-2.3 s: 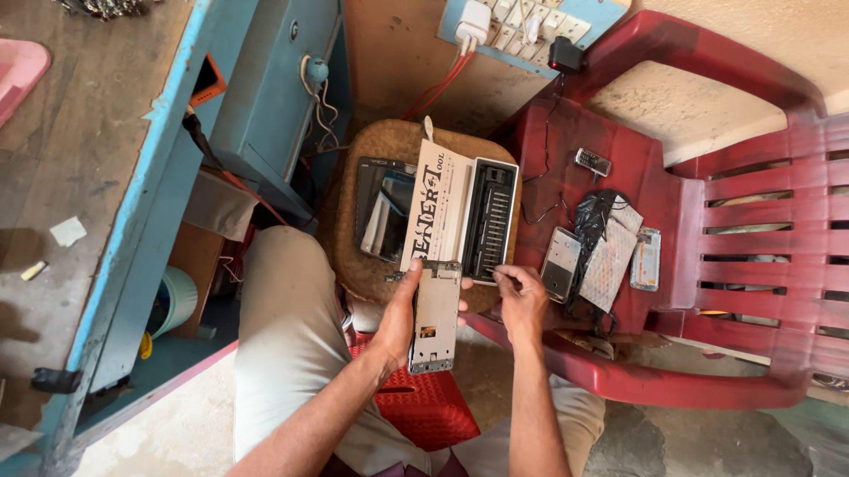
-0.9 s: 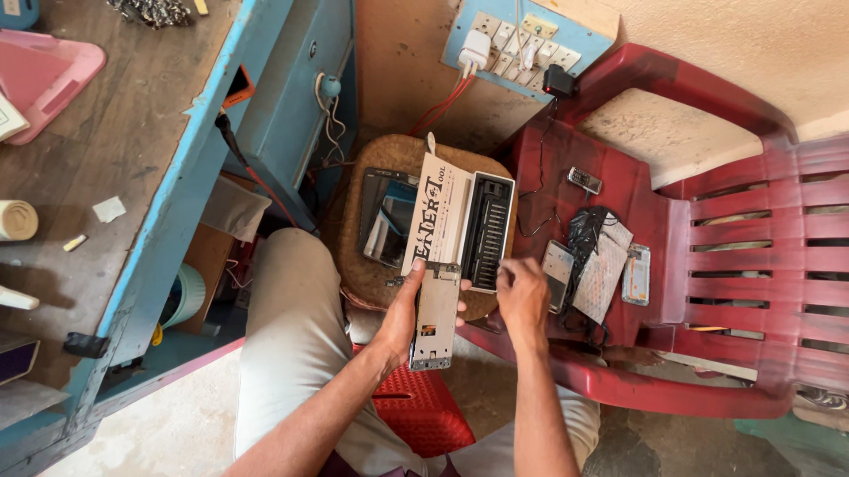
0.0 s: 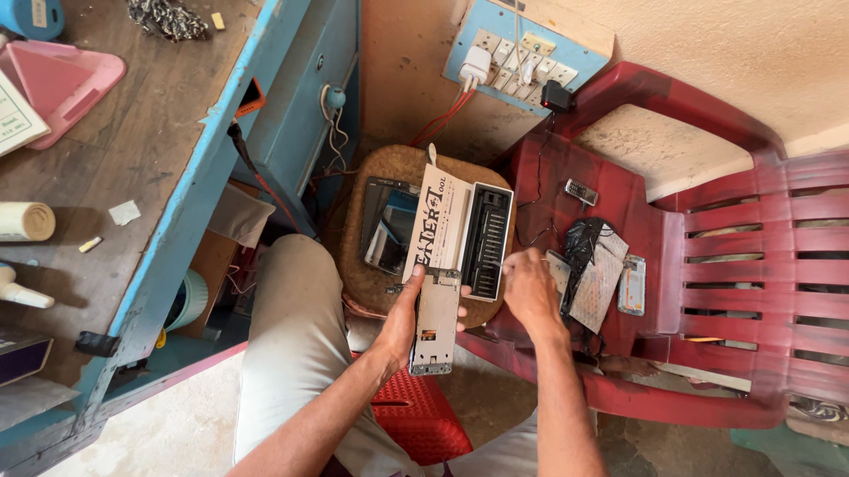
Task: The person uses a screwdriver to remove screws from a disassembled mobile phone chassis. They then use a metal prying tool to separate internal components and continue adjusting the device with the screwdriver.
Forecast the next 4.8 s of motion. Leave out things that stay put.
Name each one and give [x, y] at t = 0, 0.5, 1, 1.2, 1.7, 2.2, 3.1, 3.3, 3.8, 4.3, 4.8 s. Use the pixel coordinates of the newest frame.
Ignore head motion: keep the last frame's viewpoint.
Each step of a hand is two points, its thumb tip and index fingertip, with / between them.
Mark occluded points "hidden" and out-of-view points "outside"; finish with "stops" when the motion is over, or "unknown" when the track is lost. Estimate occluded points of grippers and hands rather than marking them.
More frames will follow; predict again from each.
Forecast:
silver phone chassis: [435, 322] [439, 326] [439, 321] [440, 312] [453, 312] [471, 285] hidden hidden hidden hidden hidden
small metal screwdriver bit: hidden [491, 288] [477, 290] [472, 291] hidden hidden hidden hidden hidden hidden hidden
left hand: [416, 265]/[460, 278] [420, 265]/[476, 293] [442, 280]/[468, 285] [440, 269]/[416, 233] [459, 285]/[463, 286] [467, 275]/[472, 278] [384, 255]/[387, 260] [353, 240]/[356, 247] [337, 210]/[338, 217] [333, 211]/[333, 218] [347, 212]/[348, 219]
right hand: [511, 272]/[510, 269] [494, 298]/[500, 296] [495, 304]/[494, 288] [486, 297]/[485, 291] [472, 291]/[475, 280] [463, 274]/[464, 261] [66, 306]/[41, 263] [151, 181]/[149, 148] outside outside outside

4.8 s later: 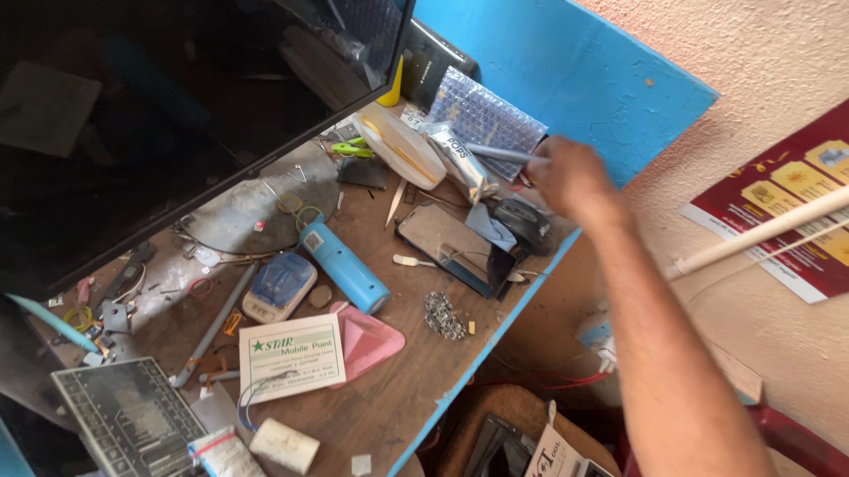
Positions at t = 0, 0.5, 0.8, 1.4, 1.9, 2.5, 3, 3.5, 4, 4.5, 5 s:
grey pen-style screwdriver: [509, 156] [646, 398] outside outside outside outside outside outside outside outside outside
left hand: [453, 402]/[450, 406] outside outside outside outside outside outside outside outside outside outside
right hand: [537, 167]/[540, 170] [678, 468]/[651, 456] outside outside outside outside outside [387, 373]/[395, 360] outside outside outside

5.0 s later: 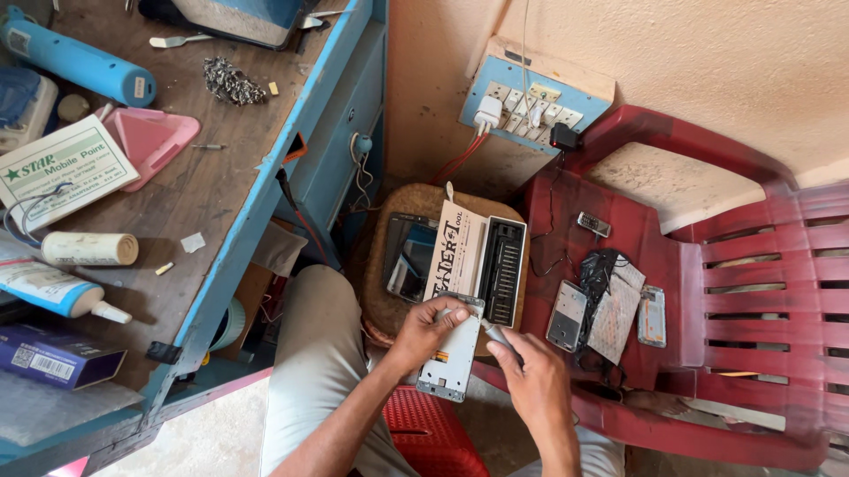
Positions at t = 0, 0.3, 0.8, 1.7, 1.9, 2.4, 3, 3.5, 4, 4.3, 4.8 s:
grey pen-style screwdriver: [509, 350] [512, 351] [511, 355] [510, 361] [503, 334] [544, 331] [541, 353] [531, 359] stops
left hand: [464, 313]/[471, 315] [464, 315]/[470, 317] [471, 324]/[475, 322] [473, 329]/[481, 325] [456, 307]/[462, 304] [467, 319]/[471, 309] [461, 308]/[470, 285] stops
right hand: [493, 343]/[502, 326] [494, 343]/[503, 326] [497, 348]/[498, 337] [495, 340]/[493, 350] [521, 362]/[511, 337] [523, 328]/[523, 318] [521, 341]/[525, 328] [503, 341]/[508, 323] [504, 340]/[511, 324] [506, 338]/[512, 324] [509, 332]/[513, 322]

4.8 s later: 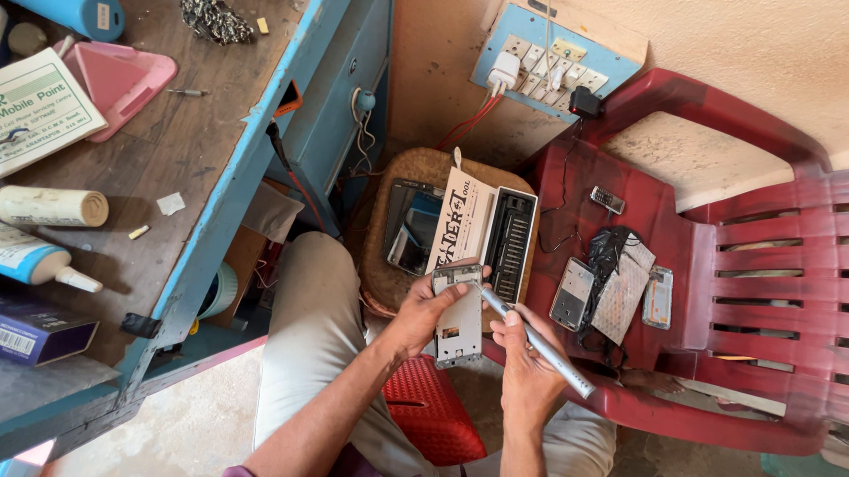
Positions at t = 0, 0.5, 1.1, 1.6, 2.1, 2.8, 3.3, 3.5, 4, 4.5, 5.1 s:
right hand: [513, 316]/[517, 306] [500, 318]/[504, 311] [504, 314]/[503, 302] [504, 305]/[502, 299] [509, 305]/[500, 304] [501, 307]/[501, 297] [498, 306]/[498, 297] [499, 305]/[499, 297] [494, 308]/[494, 301] [492, 305]/[493, 296] [512, 312]/[498, 295]

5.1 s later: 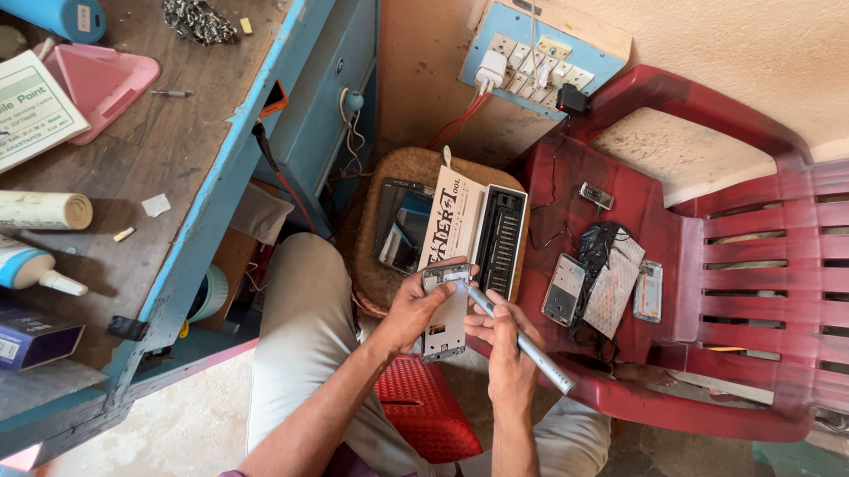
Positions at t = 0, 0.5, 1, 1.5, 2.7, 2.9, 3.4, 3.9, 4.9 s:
grey pen-style screwdriver: [519, 338] [521, 339] [517, 337] [509, 338] [504, 346] [500, 348] [510, 346] stops
right hand: [503, 310]/[490, 294] [502, 307]/[491, 293] [495, 309]/[486, 293] [484, 310]/[481, 295] [481, 315]/[480, 296] [477, 315]/[477, 298] [492, 315]/[487, 295] stops

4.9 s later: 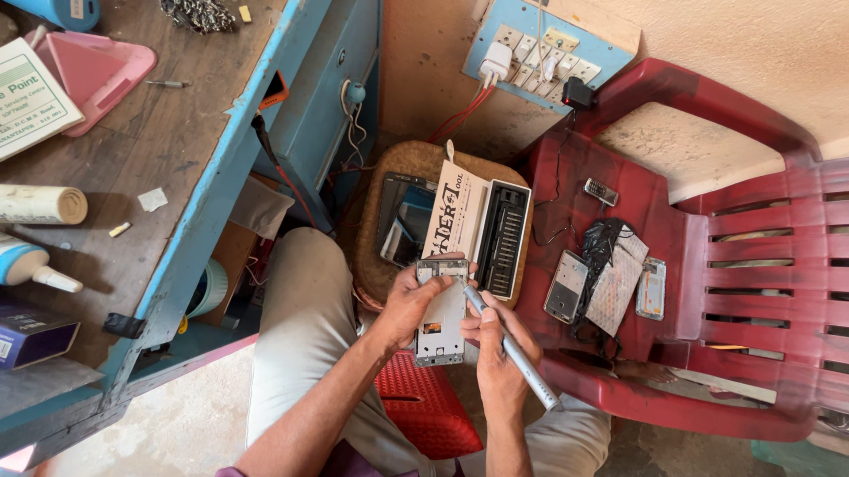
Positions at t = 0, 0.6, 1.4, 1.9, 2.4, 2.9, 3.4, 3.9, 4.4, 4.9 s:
silver phone chassis: [440, 313] [439, 311] [455, 361] [451, 350] [452, 345] [453, 344] [450, 362] [451, 362] [442, 331] [442, 330]
grey pen-style screwdriver: [511, 346] [508, 343] [562, 361] [570, 354] [553, 350] [546, 351] [547, 345] [555, 343] [522, 265] [521, 265]
left hand: [448, 277]/[461, 257] [447, 279]/[461, 258] [481, 324]/[494, 311] [478, 317]/[484, 318] [476, 314]/[478, 312] [472, 308]/[472, 308] [477, 322]/[481, 326] [478, 324]/[485, 324] [458, 293]/[464, 289] [457, 292]/[463, 288]
right hand: [488, 311]/[485, 294] [487, 309]/[479, 293] [539, 335]/[530, 333] [553, 332]/[540, 331] [532, 330]/[521, 326] [529, 329]/[518, 326] [524, 339]/[517, 337] [530, 333]/[530, 329] [511, 272]/[516, 265] [516, 274]/[516, 264]

